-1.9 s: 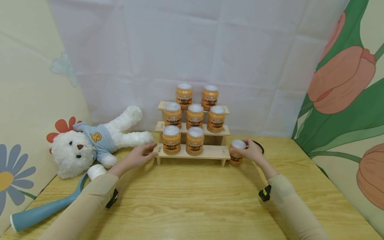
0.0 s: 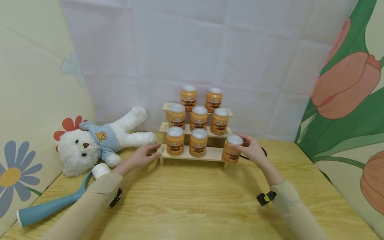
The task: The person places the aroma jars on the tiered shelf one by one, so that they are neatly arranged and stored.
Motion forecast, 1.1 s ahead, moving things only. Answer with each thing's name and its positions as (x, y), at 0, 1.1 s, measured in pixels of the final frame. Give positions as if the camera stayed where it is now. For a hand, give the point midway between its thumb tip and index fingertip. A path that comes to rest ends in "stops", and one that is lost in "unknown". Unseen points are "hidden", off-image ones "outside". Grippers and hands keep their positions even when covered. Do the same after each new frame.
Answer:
orange aroma jar: (232, 149) (220, 144)
right hand: (220, 139) (209, 136)

